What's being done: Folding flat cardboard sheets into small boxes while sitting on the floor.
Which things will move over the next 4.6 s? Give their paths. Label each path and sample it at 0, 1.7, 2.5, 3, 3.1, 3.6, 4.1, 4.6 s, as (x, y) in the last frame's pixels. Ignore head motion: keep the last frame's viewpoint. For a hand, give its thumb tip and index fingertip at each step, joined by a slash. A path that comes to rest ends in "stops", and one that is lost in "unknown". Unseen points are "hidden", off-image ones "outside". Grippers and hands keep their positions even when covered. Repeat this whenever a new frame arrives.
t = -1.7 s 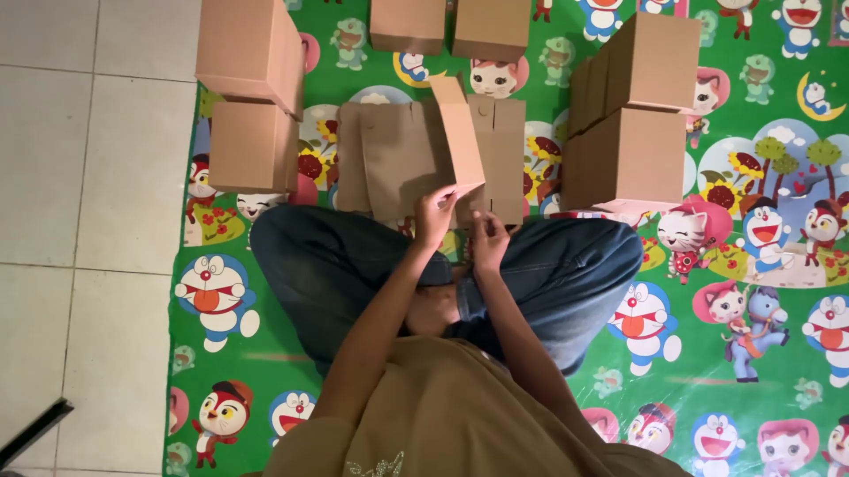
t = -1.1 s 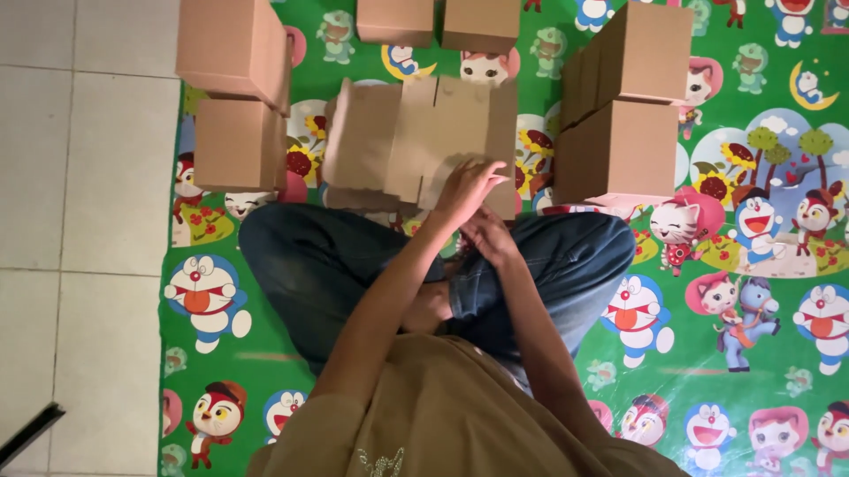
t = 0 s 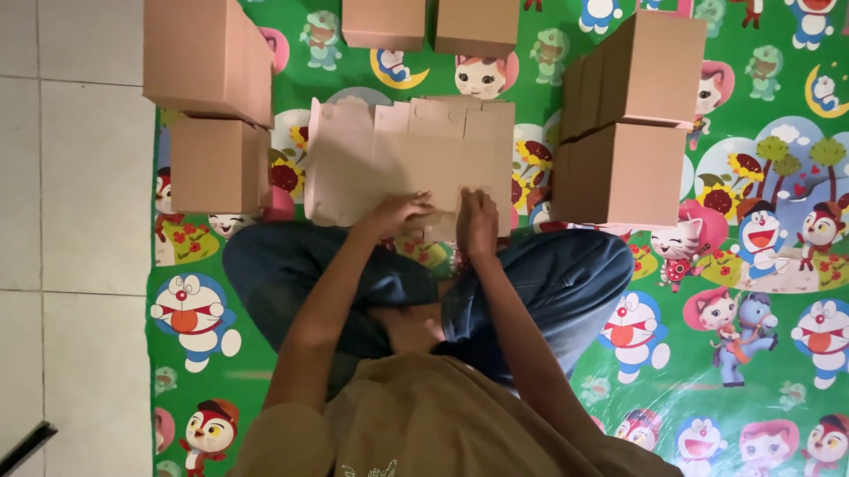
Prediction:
flat die-cut cardboard sheet: (409, 166) (409, 144) (411, 166) (415, 171) (416, 168) (410, 165) (416, 168) (418, 173)
left hand: (427, 229)/(434, 209) (351, 215)/(352, 153) (362, 224)/(360, 186) (356, 218)/(355, 187) (349, 212)/(355, 196) (327, 206)/(331, 200) (340, 231)/(347, 208) (361, 225)/(361, 206)
right hand: (465, 184)/(476, 185) (431, 201)/(436, 191) (414, 201)/(406, 194) (430, 191)/(423, 180) (428, 180)/(419, 170) (412, 203)/(412, 178) (415, 197)/(410, 186) (415, 220)/(406, 214)

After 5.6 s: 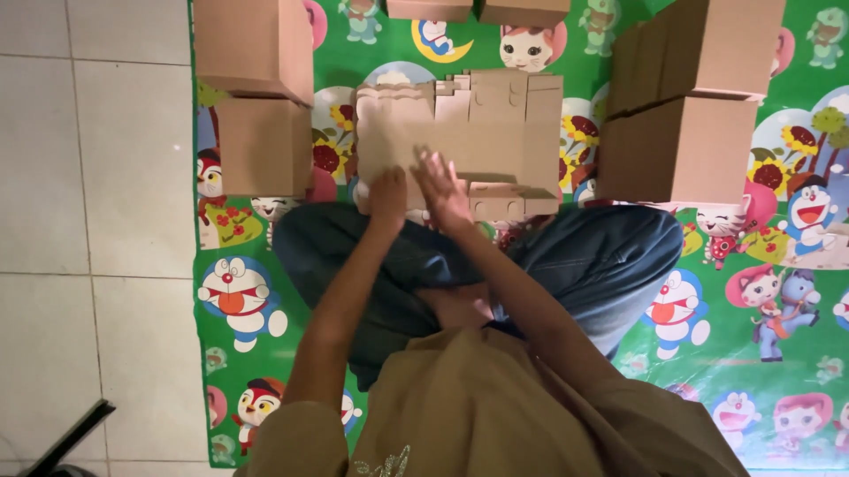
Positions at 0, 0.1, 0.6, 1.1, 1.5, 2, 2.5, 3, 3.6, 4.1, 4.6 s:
left hand: (415, 180)/(393, 168) (410, 188)/(398, 176) (413, 204)/(401, 191) (399, 198)/(389, 169) (381, 182)/(387, 169) (382, 195)/(383, 191) (381, 195)/(358, 147) (372, 188)/(357, 146) (365, 188)/(356, 181) (262, 172)/(238, 183) (265, 173)/(242, 187)
right hand: (425, 193)/(412, 165) (423, 198)/(410, 170) (418, 190)/(410, 161) (407, 189)/(403, 157) (475, 246)/(464, 219) (471, 232)/(473, 199) (467, 225)/(472, 195) (463, 222)/(472, 193) stops

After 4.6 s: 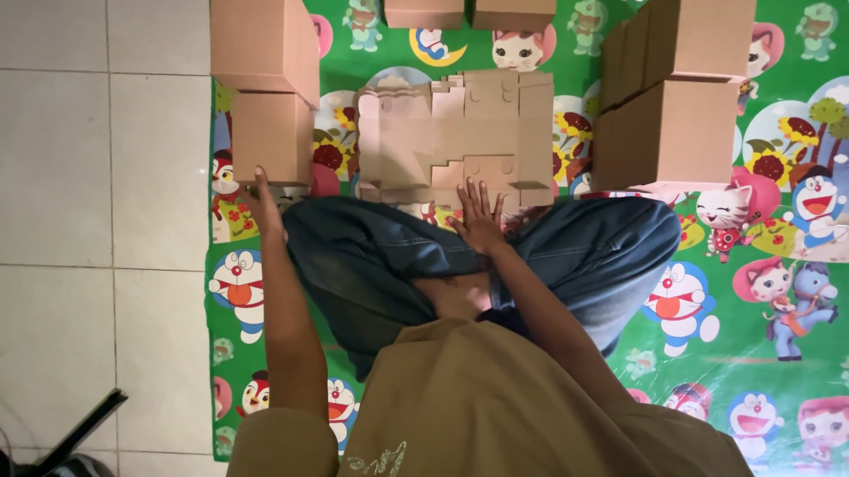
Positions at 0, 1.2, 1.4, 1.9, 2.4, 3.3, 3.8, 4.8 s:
left hand: (259, 165)/(241, 182) (260, 162)/(262, 189) (266, 160)/(264, 192) (279, 163)/(265, 184) (332, 176)/(249, 161) (246, 181)/(273, 174) (239, 181)/(262, 174) (520, 230)/(525, 190)
right hand: (448, 217)/(460, 186) (446, 217)/(458, 185) (446, 218)/(458, 186) (446, 218)/(459, 185) (448, 217)/(461, 185) (449, 218)/(462, 186) (450, 217)/(462, 185) (517, 130)/(517, 113)

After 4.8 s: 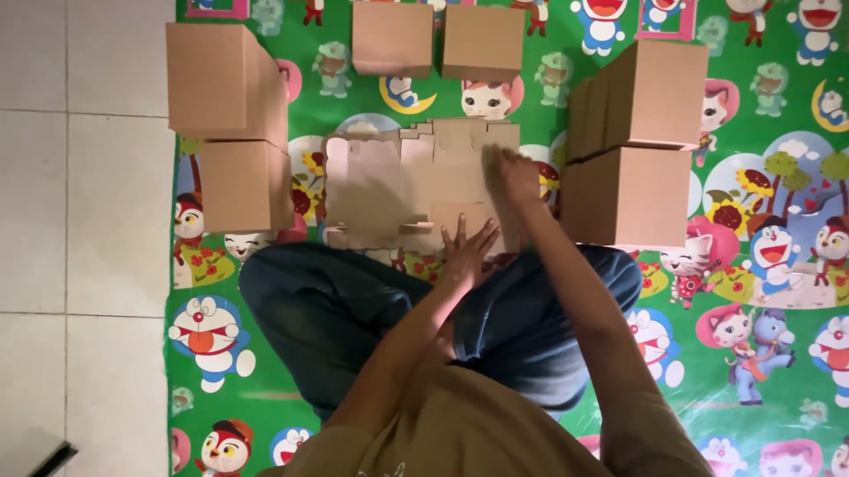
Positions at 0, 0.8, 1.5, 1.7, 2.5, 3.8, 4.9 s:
left hand: (496, 268)/(501, 228) (485, 251)/(499, 226) (495, 250)/(496, 223) (490, 258)/(496, 224) (479, 268)/(479, 237) (412, 176)/(420, 160) (409, 194)/(425, 169)
right hand: (493, 169)/(494, 152) (486, 154)/(498, 155) (461, 141)/(459, 124) (450, 134)/(443, 132) (442, 208)/(445, 174) (425, 192)/(439, 164) (473, 82)/(472, 41)

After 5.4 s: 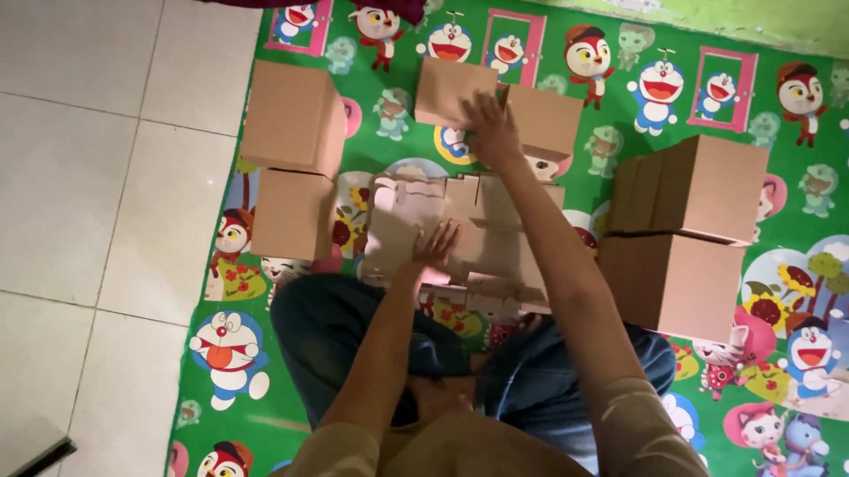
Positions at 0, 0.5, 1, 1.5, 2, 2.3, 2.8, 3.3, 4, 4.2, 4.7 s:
flat die-cut cardboard sheet: (462, 240) (461, 244) (463, 261) (463, 255) stops
folded brown cardboard box: (292, 215) (292, 215) (292, 215) (286, 242) (292, 235) (288, 231) (281, 228) (281, 228) (281, 228) (281, 228) (284, 241)
small brown cardboard box: (541, 122) (538, 123) (542, 143) (542, 143) (542, 143) (542, 143) (543, 131) (540, 131) (557, 187) stops
left hand: (444, 247)/(466, 225) (465, 269)/(460, 227) (347, 279)/(265, 271) (320, 278)/(249, 251) (329, 271)/(251, 271) (321, 273)/(259, 274) (311, 272)/(277, 271) (310, 273)/(286, 274) (305, 267)/(288, 274) (306, 267)/(290, 276) (318, 262)/(305, 277)
right hand: (474, 143)/(463, 100) (464, 163)/(453, 116) (500, 273)/(508, 247) (495, 312)/(507, 286) (505, 305)/(514, 288) (534, 217)/(540, 189) (524, 189)/(533, 148) (489, 163)/(474, 122) (556, 303)/(558, 287) (543, 294)/(550, 279) (538, 295)/(543, 281)

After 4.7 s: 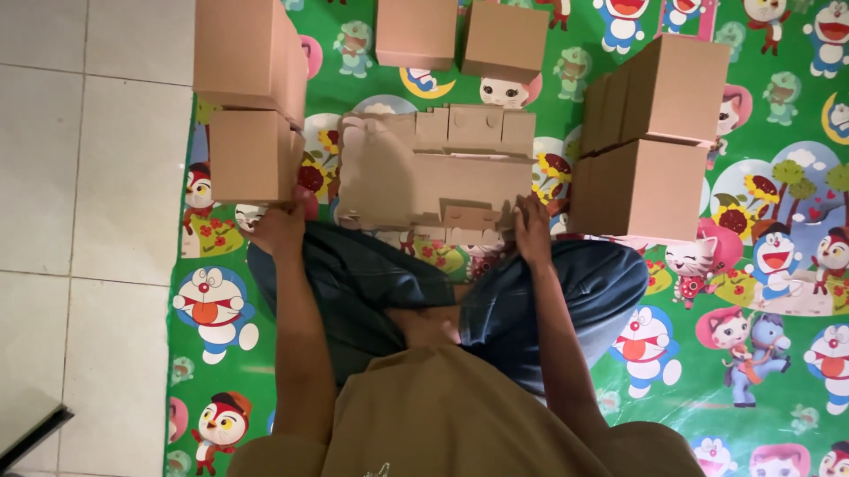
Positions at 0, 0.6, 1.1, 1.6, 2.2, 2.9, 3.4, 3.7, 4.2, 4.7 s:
flat die-cut cardboard sheet: (435, 175) (435, 175) (435, 175) (435, 175) (454, 188) (458, 174) (456, 189) (454, 190) (454, 191) (450, 180)
folded brown cardboard box: (255, 156) (252, 160) (251, 180) stops
left hand: (296, 194)/(286, 212) (281, 199)/(265, 215) (289, 200)/(280, 216) (302, 217)/(299, 215) (379, 196)/(378, 137) (382, 170)/(381, 151) (386, 173)/(381, 166) (385, 170)/(380, 162) (383, 175)/(376, 168) (403, 195)/(408, 183)
right hand: (513, 209)/(517, 197) (513, 209)/(516, 197) (513, 207)/(515, 196) (515, 198)/(522, 192) (415, 166)/(409, 144) (410, 178)/(397, 159) (401, 173)/(399, 171) (398, 176)/(396, 173) (401, 193)/(395, 176) (532, 242)/(543, 217)

